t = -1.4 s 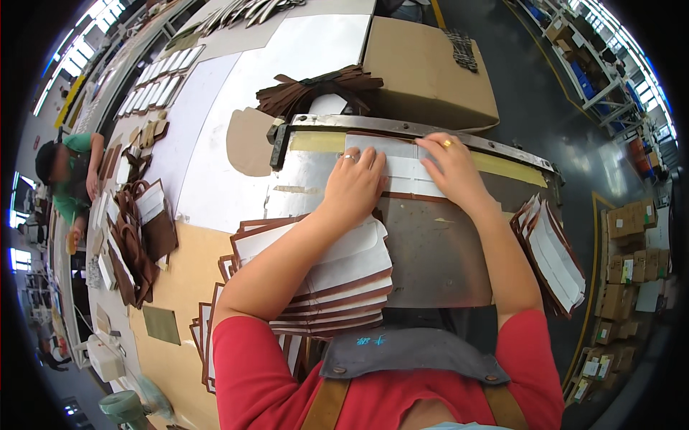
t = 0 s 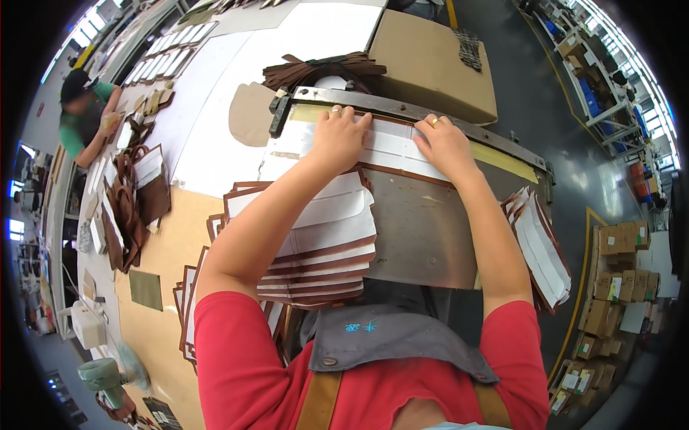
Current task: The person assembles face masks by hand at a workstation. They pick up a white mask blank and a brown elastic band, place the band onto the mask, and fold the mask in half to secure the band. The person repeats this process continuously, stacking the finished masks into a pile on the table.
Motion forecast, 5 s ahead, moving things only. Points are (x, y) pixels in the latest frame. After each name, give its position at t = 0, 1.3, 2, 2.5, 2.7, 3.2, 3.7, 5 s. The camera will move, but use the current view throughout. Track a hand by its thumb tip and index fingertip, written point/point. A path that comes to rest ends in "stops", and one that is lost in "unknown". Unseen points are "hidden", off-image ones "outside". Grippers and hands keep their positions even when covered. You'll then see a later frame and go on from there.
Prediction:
white panel with brown edges: (392, 147) (548, 227) (541, 239) (546, 252) (546, 252) (548, 254) (543, 241) (543, 249)
white panel with brown edges: (305, 215) (305, 215) (305, 215) (305, 215) (305, 215) (305, 215) (305, 215) (397, 166)
left hand: (362, 132)/(366, 115) (304, 122)/(303, 106) (304, 182)/(311, 164) (396, 214)/(410, 197) (458, 235)/(478, 223) (511, 220)/(517, 217) (505, 214)/(514, 209) (344, 282)/(356, 270)
right hand: (417, 139)/(423, 132) (589, 269)/(587, 272) (556, 243)/(559, 239) (512, 253)/(519, 250) (513, 253)/(517, 253) (517, 230)/(523, 229) (528, 264)/(530, 268) (450, 143)/(452, 132)

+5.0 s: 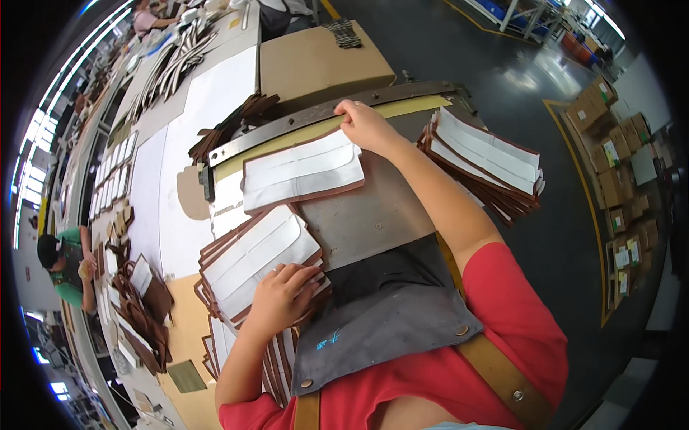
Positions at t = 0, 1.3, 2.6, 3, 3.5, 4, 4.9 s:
white panel with brown edges: (303, 171) (301, 159) (305, 151) (304, 154) (303, 157) (305, 159) (292, 160)
left hand: (313, 285)/(316, 270) (279, 175)/(270, 157) (286, 176)/(279, 155) (284, 176)/(278, 157) (276, 165)/(263, 146) (276, 168)/(268, 151) (253, 156)/(245, 143)
right hand: (340, 124)/(337, 114) (369, 120)/(361, 118) (353, 144)/(344, 130) (354, 145)/(346, 132) (288, 147)/(277, 140) (344, 129)/(347, 125) (350, 123)/(348, 122)

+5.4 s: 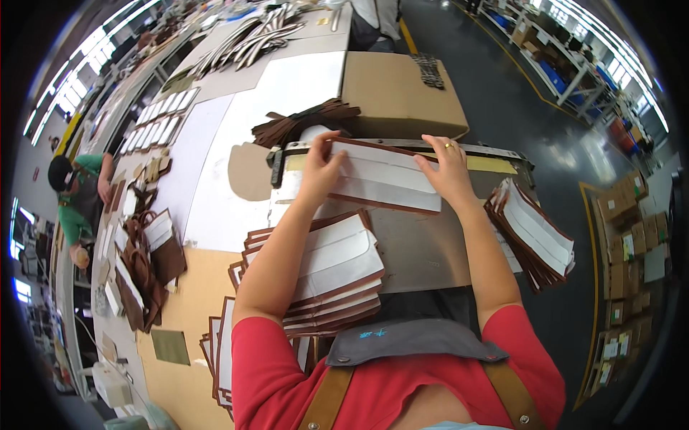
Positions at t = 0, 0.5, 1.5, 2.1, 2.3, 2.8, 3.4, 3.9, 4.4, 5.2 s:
white panel with brown edges: (385, 176) (390, 181) (385, 176) (391, 180) (390, 182) (391, 178) (389, 178) (392, 177) (486, 166) (540, 229)
left hand: (343, 153)/(336, 134) (352, 155)/(341, 132) (355, 182)/(355, 165) (368, 187)/(363, 163) (368, 189)/(363, 165) (367, 189)/(365, 167) (352, 174)/(346, 157) (350, 172)/(342, 157) (317, 152)/(312, 139) (330, 256)/(331, 244)
right hand: (414, 155)/(423, 139) (344, 143)/(348, 142) (425, 169)/(428, 168) (419, 176)/(417, 160) (419, 178)/(417, 165) (390, 163)/(385, 151) (373, 161)/(368, 157) (440, 163)/(444, 161) (548, 184)/(548, 187) (361, 211)/(364, 201)

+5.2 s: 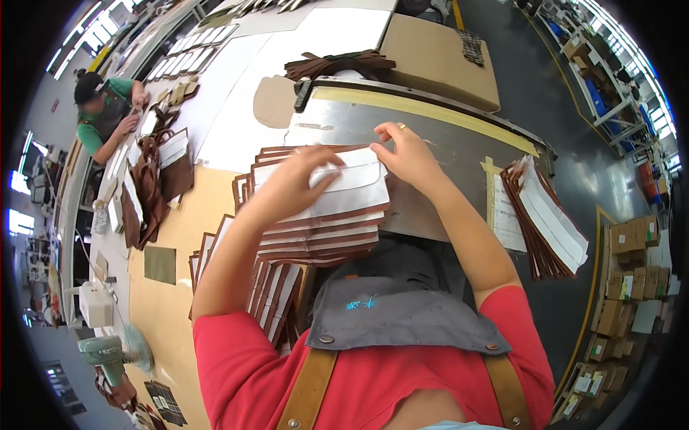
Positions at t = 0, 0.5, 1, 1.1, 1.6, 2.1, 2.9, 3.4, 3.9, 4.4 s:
white panel with brown edges: (326, 185) (336, 169) (399, 124) (401, 123) (400, 126) (396, 125) (401, 126) (400, 130) (400, 129) (402, 139)
left hand: (338, 178)/(341, 167) (355, 262)/(364, 243) (377, 126)/(374, 104) (375, 121)/(371, 101) unknown
right hand: (378, 146)/(382, 139) (393, 117)/(389, 115) (460, 108)/(460, 105) (457, 108)/(458, 105) (439, 129)/(441, 114) (437, 135)/(437, 120) (436, 125)/(435, 112) (371, 106)/(363, 97) (415, 120)/(421, 110) (393, 91)/(392, 97)

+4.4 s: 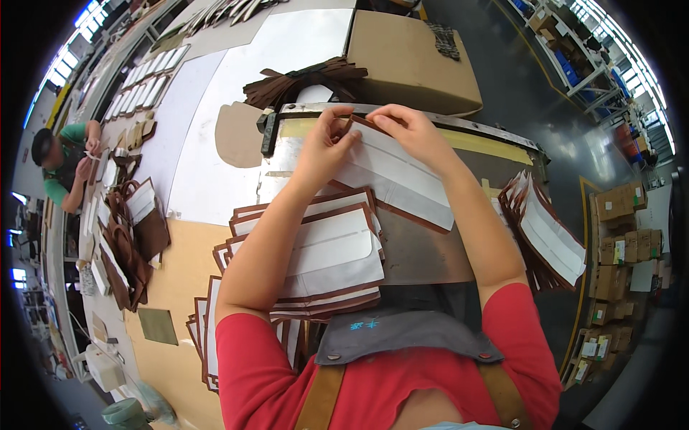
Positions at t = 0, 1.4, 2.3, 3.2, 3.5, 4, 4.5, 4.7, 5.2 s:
white panel with brown edges: (392, 174) (390, 94) (384, 151) (385, 156) (389, 153) (383, 152) (382, 150) (382, 146) (539, 227)
left hand: (359, 134)/(353, 111) (339, 112)/(323, 79) (367, 160)/(371, 140) (369, 163)/(376, 141) (370, 168)/(373, 144) (353, 147)/(338, 125) (349, 147)/(332, 125) (336, 134)/(324, 113) (317, 150)/(313, 131)
right hand: (377, 119)/(375, 124) (429, 107)/(429, 98) (425, 159)/(422, 139) (426, 159)/(421, 141) (373, 132)/(365, 119) (374, 135)/(366, 128) (452, 144)/(456, 147) (453, 148)/(460, 150) (593, 253)/(593, 259)

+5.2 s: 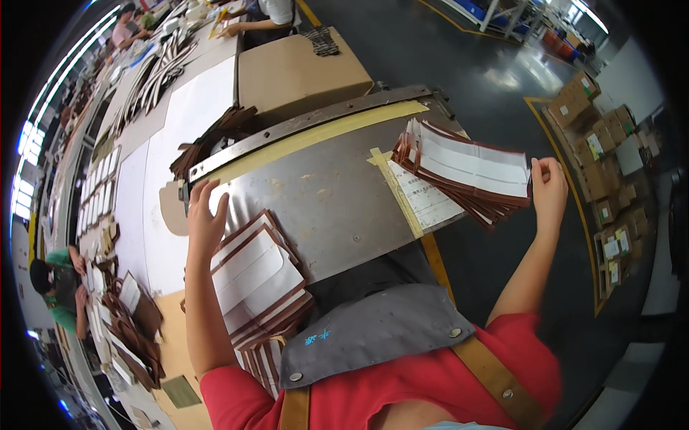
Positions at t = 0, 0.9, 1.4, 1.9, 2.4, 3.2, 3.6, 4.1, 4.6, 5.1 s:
white panel with brown edges: (251, 279) (261, 246) (289, 164) (287, 167) (280, 170) (282, 172) (287, 173) (278, 178) (260, 145) (274, 176)
white panel with brown edges: hidden (259, 309) (265, 258) (264, 264) stops
left hand: (224, 196)/(216, 182) (212, 232)/(211, 223) (307, 264)/(300, 256) (262, 182)/(249, 165) (263, 182)/(250, 166) (252, 180)/(238, 167) (253, 179)/(238, 165) (245, 166)/(230, 149) (221, 159)/(195, 145) (259, 185)/(254, 173)
right hand: (535, 158)/(539, 164) (277, 178)/(274, 179) (326, 116)/(325, 116) (320, 143)/(317, 135) (322, 155)/(316, 141) (307, 150)/(300, 137) (263, 167)/(258, 159) (265, 153)/(269, 148) (269, 93)/(269, 88) (323, 168)/(336, 181)

